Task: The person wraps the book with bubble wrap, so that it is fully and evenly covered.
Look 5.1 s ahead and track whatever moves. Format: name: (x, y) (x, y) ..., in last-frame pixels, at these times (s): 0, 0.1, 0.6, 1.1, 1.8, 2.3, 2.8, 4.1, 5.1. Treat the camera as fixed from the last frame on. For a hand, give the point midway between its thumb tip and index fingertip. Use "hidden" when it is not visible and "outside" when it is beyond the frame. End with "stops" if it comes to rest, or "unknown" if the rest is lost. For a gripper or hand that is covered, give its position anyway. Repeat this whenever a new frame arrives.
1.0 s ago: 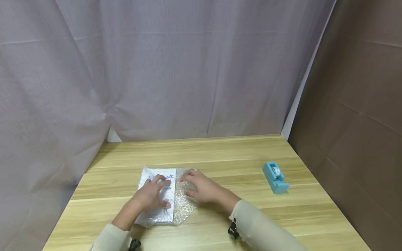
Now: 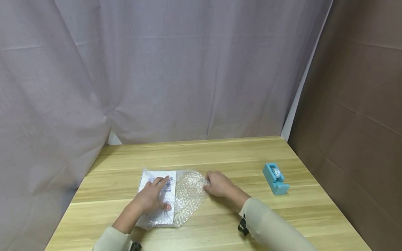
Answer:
clear bubble wrap sheet: (174, 198) (174, 198) (173, 198) (171, 197) (168, 198) (167, 197) (166, 197) (161, 198) (160, 198)
right hand: (212, 185) (212, 185) (211, 180) (206, 175) (201, 174) (198, 173) (193, 173) (183, 179) (180, 182)

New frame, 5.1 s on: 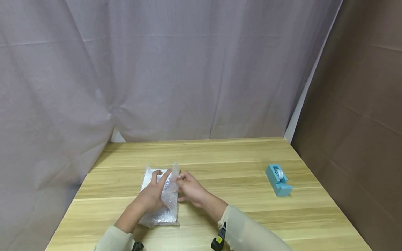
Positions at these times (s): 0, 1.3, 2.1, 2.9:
right hand: (183, 181) (177, 184) (178, 188) unknown

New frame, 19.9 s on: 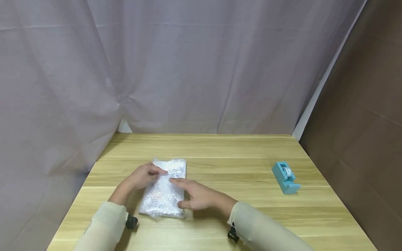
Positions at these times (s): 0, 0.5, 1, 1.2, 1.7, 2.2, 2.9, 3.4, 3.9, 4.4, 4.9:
small strip of clear tape: (170, 181) (163, 182) (160, 184) (158, 184) (154, 188) (155, 186) (156, 188) (156, 187) (156, 185) stops
right hand: (180, 190) (175, 193) (170, 194) (167, 194) (161, 195) (163, 194) (163, 196) (163, 197) (164, 195) stops

